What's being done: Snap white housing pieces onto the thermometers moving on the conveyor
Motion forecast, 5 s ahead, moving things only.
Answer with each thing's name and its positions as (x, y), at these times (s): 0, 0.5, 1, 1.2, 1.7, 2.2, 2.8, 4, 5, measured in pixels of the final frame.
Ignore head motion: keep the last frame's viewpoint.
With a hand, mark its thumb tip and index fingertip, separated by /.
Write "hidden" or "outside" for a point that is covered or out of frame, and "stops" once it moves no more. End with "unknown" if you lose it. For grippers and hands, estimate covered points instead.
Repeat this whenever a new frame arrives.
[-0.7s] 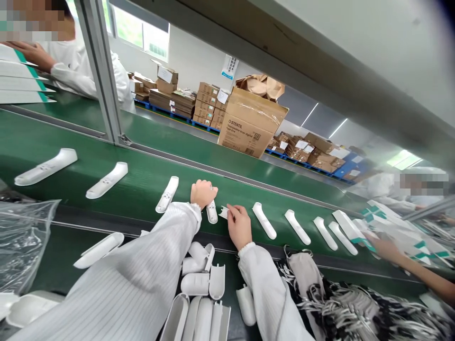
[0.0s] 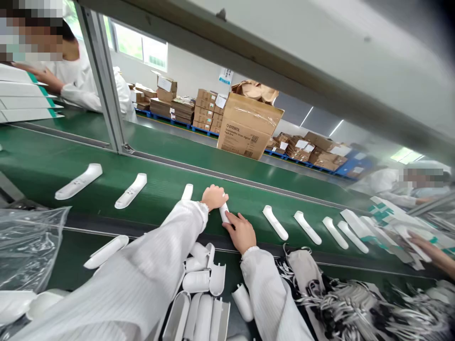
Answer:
white thermometer: (224, 210) (337, 235) stops
white thermometer: (187, 193) (196, 205) (205, 208) (208, 207) (218, 209) (227, 210) (308, 229) stops
white thermometer: (131, 190) (131, 190) (131, 190) (131, 190) (131, 190) (131, 190) (200, 203) (222, 209) (275, 223)
white thermometer: (78, 181) (78, 181) (78, 181) (78, 181) (78, 181) (78, 181) (78, 181) (78, 181) (191, 203)
white housing cover: hidden (223, 268) (215, 212) (210, 215) (221, 220) (229, 218) hidden hidden hidden
white housing cover: hidden hidden hidden hidden hidden hidden (216, 254) (224, 216) hidden
left hand: (226, 193)/(222, 194) (202, 191)/(198, 190) (208, 193)/(206, 192) (212, 193)/(210, 192) (221, 195)/(219, 193) (230, 196)/(226, 194) (205, 190)/(206, 191) (225, 194)/(220, 194) (205, 193)/(203, 193)
right hand: (225, 222)/(224, 212) (228, 259)/(228, 264) (215, 212)/(213, 204) (212, 222)/(209, 211) (222, 224)/(220, 214) (229, 222)/(228, 212) (218, 259)/(216, 250) (226, 222)/(223, 211) (223, 219)/(213, 212)

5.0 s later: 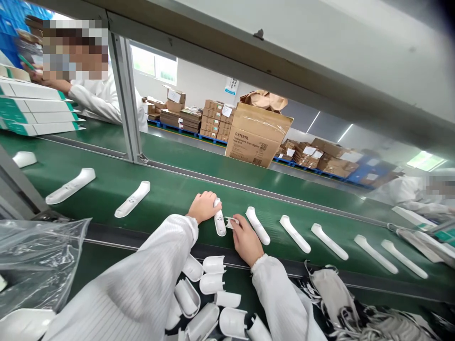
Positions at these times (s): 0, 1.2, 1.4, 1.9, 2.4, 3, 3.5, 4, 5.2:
white thermometer: (219, 218) (390, 261) stops
white thermometer: (133, 199) (162, 204) (169, 206) (200, 215) (212, 217) (223, 237) stops
white thermometer: (71, 186) (71, 186) (71, 186) (71, 186) (71, 186) (71, 186) (136, 230) (184, 228) (218, 220)
white housing cover: hidden (212, 263) (217, 260) (210, 220) (215, 228) hidden hidden hidden hidden
left hand: (219, 203)/(216, 203) (196, 191)/(190, 182) (180, 194)/(175, 188) (197, 194)/(191, 198) (208, 199)/(202, 201) (194, 191)/(191, 185) (174, 202)/(165, 193) (193, 200)/(186, 200) (219, 203)/(212, 203)
right hand: (238, 231)/(228, 223) (212, 259)/(204, 252) (215, 250)/(210, 252) (215, 227)/(208, 215) (214, 234)/(209, 221) (209, 240)/(208, 249) unknown

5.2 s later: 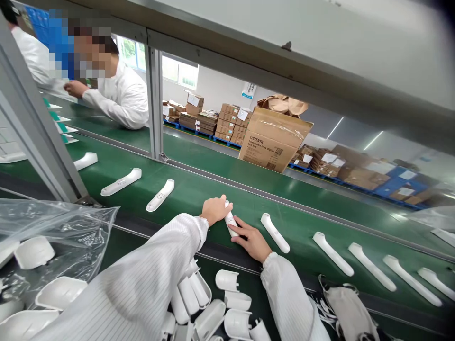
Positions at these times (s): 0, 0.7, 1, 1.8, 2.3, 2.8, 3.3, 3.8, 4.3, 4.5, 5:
white thermometer: (230, 220) (314, 250) stops
white thermometer: (160, 195) (160, 195) (179, 204) (221, 217) (232, 221) (244, 221) (251, 229) (401, 278) stops
white thermometer: (121, 182) (121, 182) (121, 182) (121, 182) (121, 182) (121, 182) (190, 206) (204, 210) (212, 217) (215, 214) (228, 222)
white housing cover: (227, 280) (227, 280) (222, 273) (224, 227) (232, 229) hidden hidden hidden hidden hidden hidden
white housing cover: hidden hidden hidden (235, 294) (235, 294) (235, 294) (235, 294) (234, 277) (221, 223) (215, 227) (231, 230)
left hand: (231, 204)/(224, 203) (230, 190)/(221, 187) (195, 192)/(185, 187) (220, 199)/(214, 199) (230, 203)/(225, 203) (233, 193)/(223, 193) (203, 191)/(200, 191) (211, 193)/(204, 199) (219, 197)/(213, 202) (222, 198)/(216, 202) (231, 202)/(226, 205)
right hand: (233, 239)/(228, 225) (228, 255)/(223, 248) (215, 272)/(218, 270) (226, 233)/(222, 218) (229, 238)/(229, 220) (239, 232)/(240, 212) (256, 239)/(252, 229) (236, 276)/(233, 275) (222, 233)/(218, 220) (221, 238)/(218, 224) (230, 236)/(231, 225)

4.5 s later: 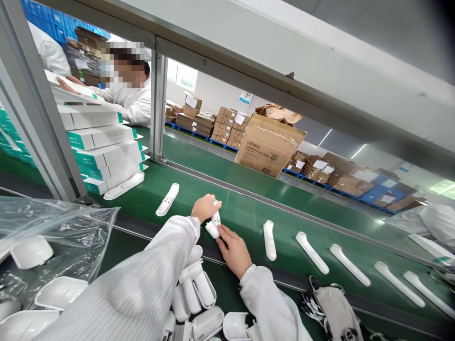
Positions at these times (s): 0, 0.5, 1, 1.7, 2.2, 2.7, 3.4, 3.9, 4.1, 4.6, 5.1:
white thermometer: (215, 217) (229, 225) (241, 228) (356, 270) stops
white thermometer: (168, 200) (168, 200) (168, 200) (207, 214) (214, 218) (227, 225) (283, 241) stops
white thermometer: (124, 186) (124, 186) (124, 186) (124, 186) (124, 186) (124, 186) (217, 202) (246, 229) (251, 237) (288, 247) (307, 256)
white housing cover: (213, 229) (228, 233) (235, 233) hidden hidden hidden hidden hidden hidden hidden hidden
white housing cover: hidden hidden hidden (222, 227) (210, 225) (223, 232) hidden hidden hidden hidden hidden
white housing cover: hidden hidden hidden hidden hidden hidden hidden hidden (231, 239) (244, 234) (251, 238)
left hand: (220, 201)/(214, 205) (229, 205)/(223, 208) (238, 209)/(233, 211) (209, 199)/(207, 198) (215, 202)/(212, 202) (223, 205)/(221, 205) (207, 203)/(205, 198) (220, 203)/(217, 203) (226, 205)/(221, 203) (235, 207)/(231, 206) (247, 215)/(243, 210)
right hand: (218, 240)/(216, 227) (228, 239)/(228, 227) (233, 241)/(234, 226) (227, 226)/(222, 218) (210, 236)/(210, 222) (222, 238)/(224, 227) (193, 261)/(185, 259) (192, 275)/(185, 273) (235, 234)/(226, 231) (250, 243)/(241, 226) (253, 244)/(248, 230)

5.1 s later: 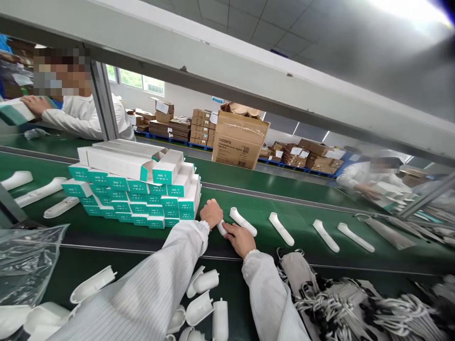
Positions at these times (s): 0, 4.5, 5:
right hand: (226, 235)/(219, 223) (207, 273)/(203, 269) (196, 275)/(196, 280)

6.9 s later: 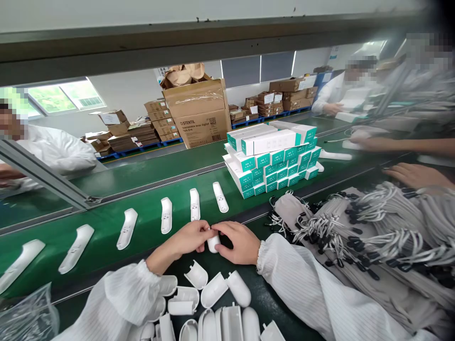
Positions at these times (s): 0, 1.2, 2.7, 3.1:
white thermometer: (195, 205) (221, 200) (245, 186) (245, 186)
white thermometer: (166, 216) (166, 216) (221, 199) (226, 195)
white housing cover: hidden outside (282, 324) (237, 192)
left hand: (220, 231)/(210, 236) (234, 174)/(224, 167) (225, 182)/(220, 182) (231, 180)/(225, 181)
right hand: (217, 246)/(211, 229) (242, 222)/(240, 213) (279, 311)/(277, 316) (242, 194)/(237, 186)

